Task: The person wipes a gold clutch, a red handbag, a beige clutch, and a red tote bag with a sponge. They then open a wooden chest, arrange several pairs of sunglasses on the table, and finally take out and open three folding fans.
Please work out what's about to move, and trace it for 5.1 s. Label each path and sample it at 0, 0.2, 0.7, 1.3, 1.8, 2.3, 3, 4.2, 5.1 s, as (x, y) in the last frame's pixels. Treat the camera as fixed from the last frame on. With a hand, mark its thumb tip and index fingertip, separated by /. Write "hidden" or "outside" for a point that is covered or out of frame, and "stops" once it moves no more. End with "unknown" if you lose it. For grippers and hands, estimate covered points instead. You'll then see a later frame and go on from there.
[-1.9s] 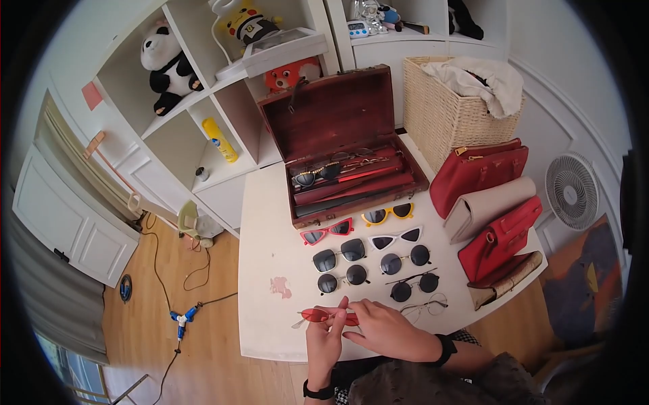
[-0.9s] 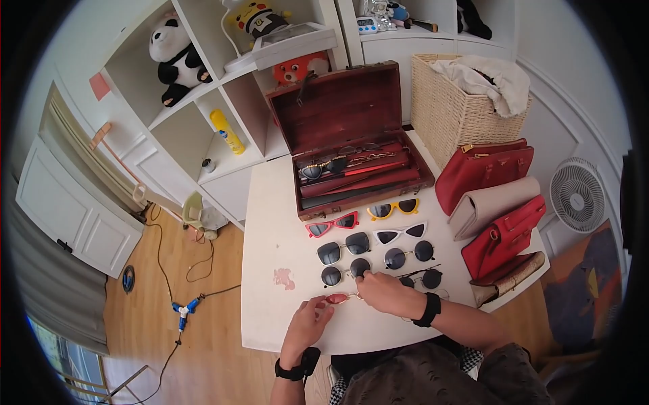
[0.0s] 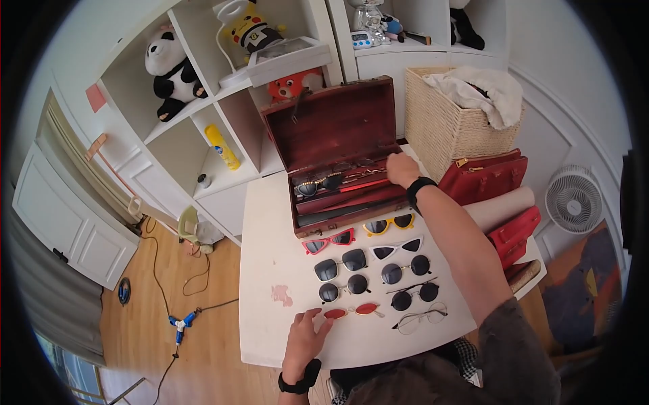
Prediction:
round red-lens sunglasses: hidden hidden hidden (320, 284) (366, 316) (359, 331) (374, 322) (351, 335) (343, 344)
left hand: (331, 320)/(317, 310) (332, 317)/(316, 309) (339, 316)/(327, 301) (307, 316)/(285, 303) (326, 319)/(323, 315) (314, 327)/(313, 331) (327, 325)/(321, 323) (356, 340)/(344, 316) (343, 353)/(335, 333)
right hand: (391, 163)/(393, 165) (389, 149)/(393, 157) (380, 128)/(382, 134) (332, 283)/(334, 267) (383, 309)/(399, 306) (382, 316)/(382, 301) (412, 288)/(410, 286) (356, 334)/(362, 324) (356, 356)/(355, 333)

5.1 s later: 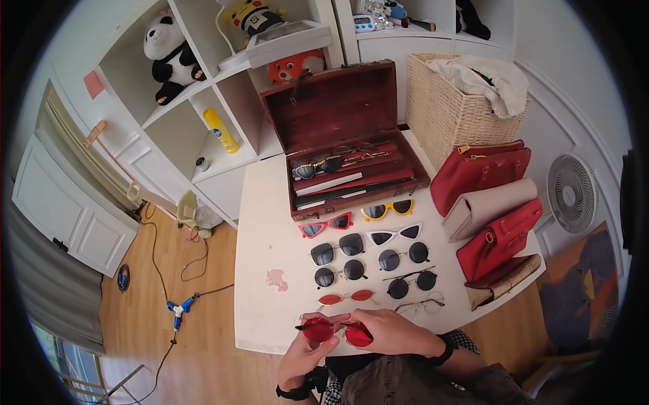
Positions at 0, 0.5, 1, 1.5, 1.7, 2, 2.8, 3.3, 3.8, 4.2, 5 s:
slim red-lens gold-frame sunglasses: (363, 157) (363, 157) (363, 157) (363, 157) (363, 157) (362, 157) (359, 158) (330, 143) (286, 282) (338, 296) (344, 308)
left hand: (337, 340)/(329, 320) (335, 346)/(315, 321) (334, 337)/(315, 317) (333, 333)/(319, 319) (331, 333)/(317, 319) (323, 325)/(310, 314) (306, 296)/(297, 297) (308, 292)/(300, 292) (296, 300)/(291, 294) (323, 308)/(321, 302) (328, 321)/(325, 315)
right hand: (350, 345)/(350, 320) (370, 332)/(369, 318) (373, 324)/(368, 315) (374, 324)/(367, 312) (374, 312)/(365, 297) (369, 140)/(368, 134) (374, 151)/(376, 153) (354, 146)/(355, 143) (306, 311)/(312, 302) (349, 292)/(345, 280) (364, 293)/(368, 286)

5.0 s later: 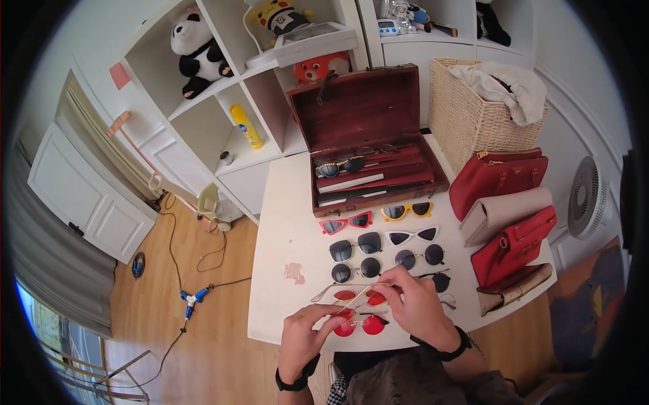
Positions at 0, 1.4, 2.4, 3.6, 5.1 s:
slim red-lens gold-frame sunglasses: (358, 303) (348, 309) (266, 258) (290, 168) (291, 167)
black cat-eye sunglasses with gold trim: (341, 167) (341, 167) (341, 167) (341, 167) (313, 160)
left hand: (342, 314)/(340, 308) (313, 313)/(314, 303) (267, 254)/(275, 253) unknown
right hand: (379, 288)/(384, 281) (365, 305)/(376, 300) (277, 265)/(281, 247) (299, 165)/(296, 161) (326, 162)/(326, 158)

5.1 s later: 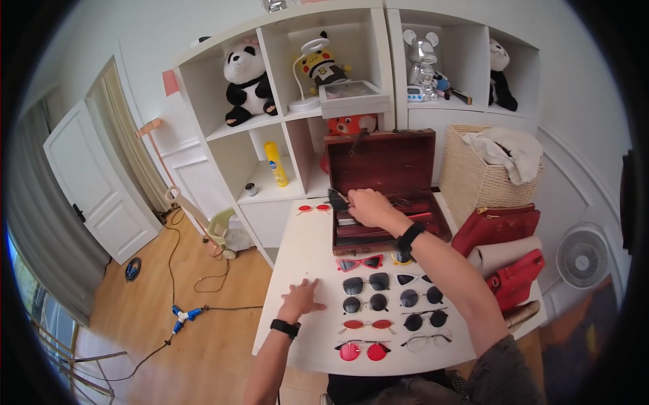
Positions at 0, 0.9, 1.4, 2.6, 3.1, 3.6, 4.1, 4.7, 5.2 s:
black cat-eye sunglasses with gold trim: (344, 202) (395, 312) (400, 288) (361, 291) (297, 268) (307, 224) (314, 221) stops
left hand: (325, 311)/(316, 280) (359, 287)/(353, 284) (353, 294)/(348, 289) (368, 306)/(357, 288) (304, 263)/(312, 261) (323, 272)/(308, 261) (325, 292)/(316, 260) stops
right hand: (354, 206)/(354, 203) (418, 305)/(417, 302) (437, 286)/(435, 277) (356, 282)/(358, 264) (310, 285)/(314, 262) (316, 236)/(317, 225) (323, 223)/(318, 217) (353, 197)/(352, 195) (394, 208)/(392, 201)

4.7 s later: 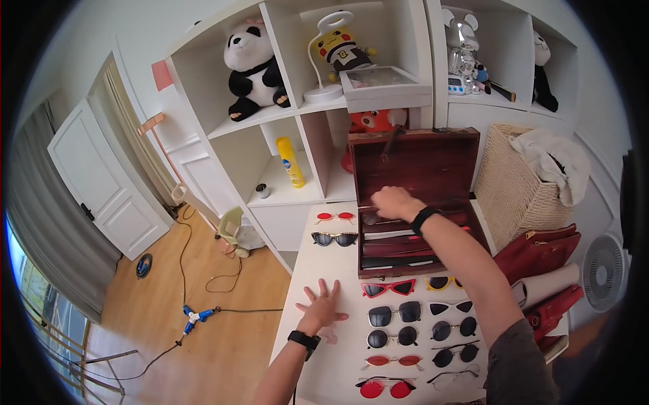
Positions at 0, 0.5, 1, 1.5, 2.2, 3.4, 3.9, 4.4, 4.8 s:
round clear-lens glasses with black temple tips: (422, 214) (419, 214) (424, 210) (411, 333) (443, 380) (448, 377) (444, 372) stops
left hand: (348, 320)/(337, 282) (347, 319)/(336, 282) (347, 318)/(336, 282) (408, 331)/(416, 308) (421, 378)/(419, 372) (412, 375)/(420, 367) (402, 374)/(402, 375) (407, 375)/(405, 377) (405, 375)/(409, 377)
right hand: (383, 210)/(382, 206) (429, 221)/(426, 211) (431, 210)/(428, 205) (411, 324)/(414, 325) (467, 381)/(469, 370) (477, 370)/(483, 367) (481, 369)/(486, 365) (479, 370)/(488, 366) (466, 373)/(478, 367)

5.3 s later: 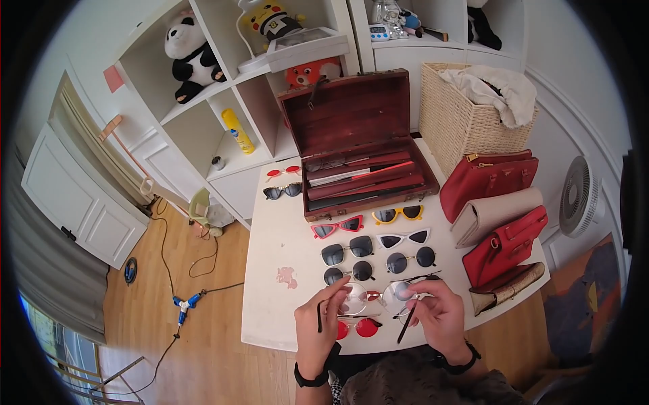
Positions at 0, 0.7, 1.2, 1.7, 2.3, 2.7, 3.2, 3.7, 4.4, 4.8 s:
round clear-lens glasses with black temple tips: (376, 297) (372, 304) (363, 305) (289, 284) (269, 199) (269, 209) (279, 211) stops
thin wire-frame clear-lens glasses: (326, 165) (326, 165) (326, 165) (326, 165) (326, 165) (326, 165) (326, 165) (325, 165) (324, 164) (329, 145)
left hand: (344, 293)/(345, 281) (349, 303)/(343, 277) (352, 325)/(331, 276) (311, 300)/(311, 283) (303, 283)/(291, 272) (301, 282)/(285, 268) (304, 286)/(286, 252) stops
right hand: (410, 303)/(413, 289) (407, 299)/(396, 294) (394, 301)/(384, 289) (301, 308)/(303, 273) (278, 194)/(279, 194) (268, 199)/(271, 199) (278, 204)/(280, 203) (291, 165)/(291, 164) (334, 164)/(329, 156) (334, 147)/(333, 143)

